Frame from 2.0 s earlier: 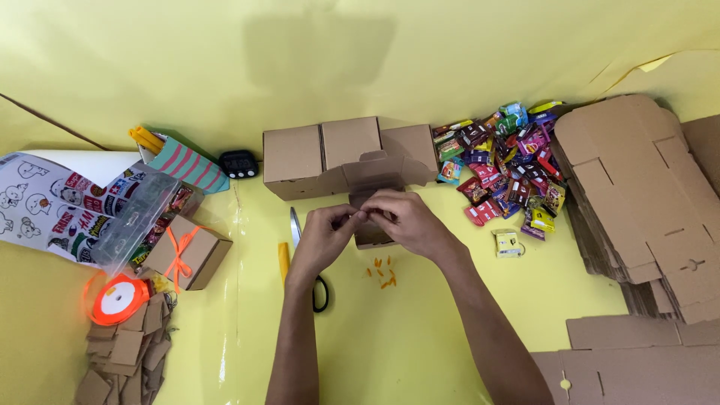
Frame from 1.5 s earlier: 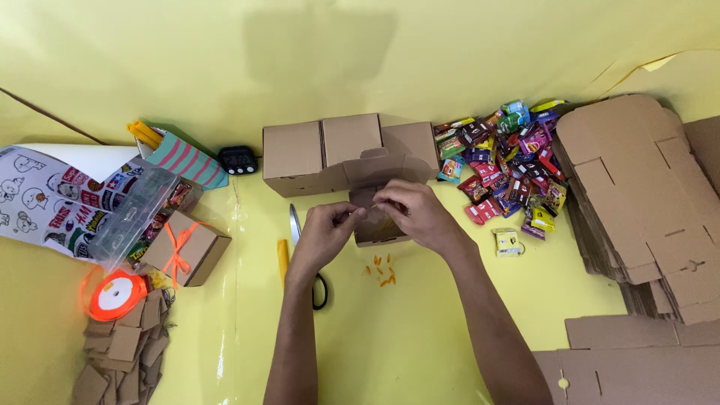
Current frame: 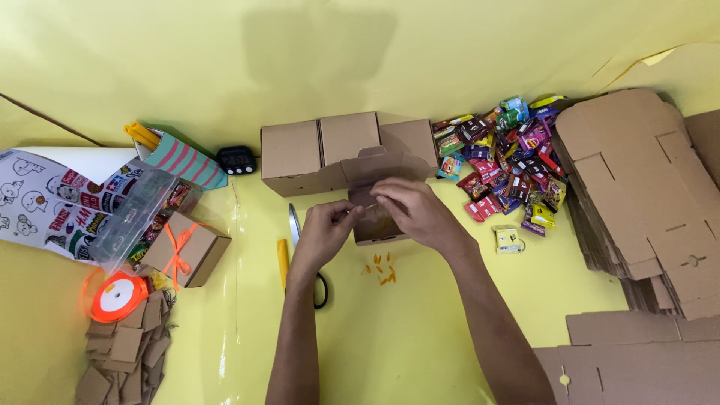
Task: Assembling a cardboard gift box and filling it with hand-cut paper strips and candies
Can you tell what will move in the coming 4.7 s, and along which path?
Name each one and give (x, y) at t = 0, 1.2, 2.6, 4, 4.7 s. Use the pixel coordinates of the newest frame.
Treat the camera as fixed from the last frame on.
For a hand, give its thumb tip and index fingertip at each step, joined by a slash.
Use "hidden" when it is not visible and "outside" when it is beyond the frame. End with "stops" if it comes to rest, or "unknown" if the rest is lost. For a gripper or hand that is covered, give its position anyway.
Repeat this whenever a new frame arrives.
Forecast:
thin yellow paper strips: (369, 207) (349, 198) (359, 203) stops
left hand: (359, 213)/(364, 219) (334, 190)/(340, 199) (360, 199)/(365, 208) (362, 205)/(367, 211) (358, 208)/(362, 217)
right hand: (381, 196)/(366, 194) (367, 189)/(360, 183) (367, 207)/(355, 199) (369, 205)/(360, 201) (376, 204)/(361, 199)

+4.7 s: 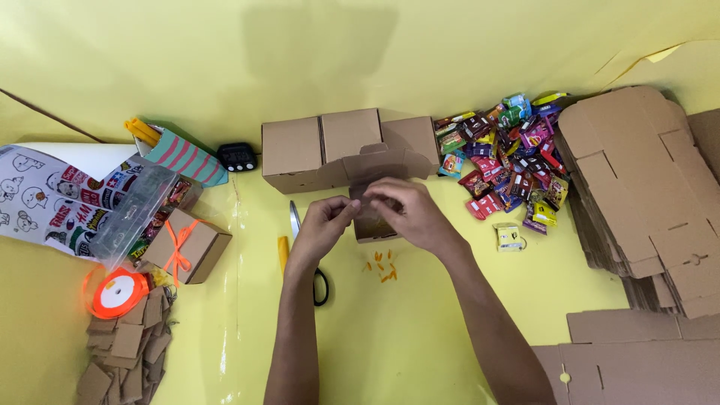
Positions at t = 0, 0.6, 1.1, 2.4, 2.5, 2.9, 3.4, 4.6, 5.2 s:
thin yellow paper strips: (363, 202) (367, 202) (367, 202) (363, 204) (364, 204) (366, 204) (359, 202) hidden (382, 212)
left hand: (358, 204)/(363, 213) (361, 204)/(364, 212) (357, 203)/(360, 214) (366, 200)/(368, 211) (366, 199)/(369, 211) (362, 201)/(366, 213) (360, 200)/(364, 214) (339, 189)/(343, 208) (333, 185)/(337, 206)
right hand: (377, 200)/(361, 195) (374, 200)/(368, 197) (383, 194)/(371, 198) (370, 207)/(359, 203) (369, 204)/(362, 205) (373, 198)/(371, 205) (365, 205)/(356, 199) (365, 217)/(363, 221) (365, 271)/(368, 266)

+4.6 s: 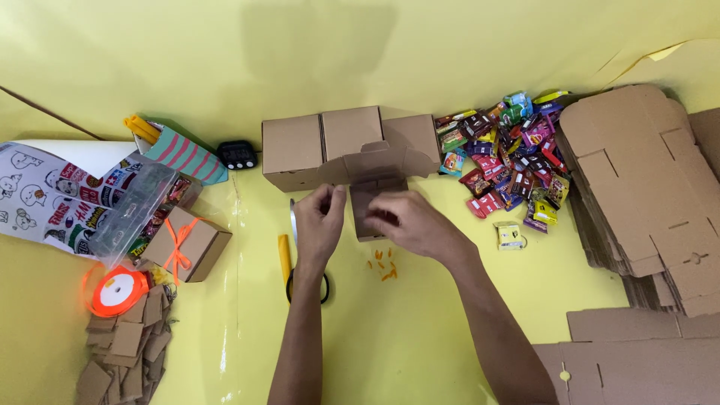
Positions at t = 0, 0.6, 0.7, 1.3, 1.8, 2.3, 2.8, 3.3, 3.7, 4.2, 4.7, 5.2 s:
folded orange-yellow paper strips: (369, 264) hidden hidden hidden (373, 188) (360, 195) (368, 195) stops
left hand: (339, 188)/(344, 208) (333, 184)/(338, 205) (334, 184)/(339, 205) (332, 184)/(337, 204) (371, 192)/(375, 183) (355, 187)/(366, 194) (364, 195)/(368, 191) (373, 193)/(370, 185) (361, 192)/(359, 182) (361, 196)/(361, 184) (366, 196)/(368, 192) (363, 191)/(368, 191)
right hand: (365, 216)/(363, 220) (365, 270)/(368, 265) (365, 259)/(366, 261) (355, 264)/(363, 271) (376, 186)/(374, 189) (400, 170)/(392, 198) (375, 184)/(371, 185) (372, 189)/(370, 181) (368, 190)/(365, 192) (388, 178)/(379, 198) (383, 186)/(383, 177) (378, 185)/(373, 186)

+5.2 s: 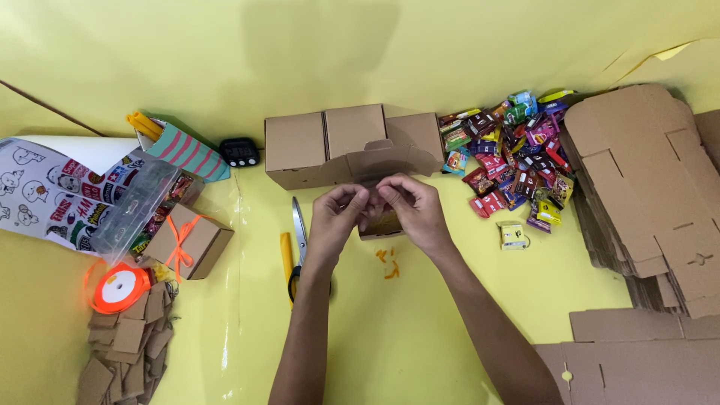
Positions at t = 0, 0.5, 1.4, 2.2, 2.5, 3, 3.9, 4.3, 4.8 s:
left hand: (365, 191)/(370, 191) (364, 205)/(370, 185) (366, 205)/(375, 206) (371, 205)/(376, 204) (366, 207)/(371, 206) (373, 203)/(379, 202) (370, 203)/(376, 202) (363, 204)/(369, 204) (362, 205)/(368, 206)
right hand: (380, 185)/(375, 185) (376, 192)/(370, 191) (379, 197)/(370, 190) (378, 201)/(370, 195) (385, 198)/(375, 195) (380, 202)/(368, 197) (376, 202)/(368, 199) (384, 195)/(377, 195) (384, 197)/(371, 190)

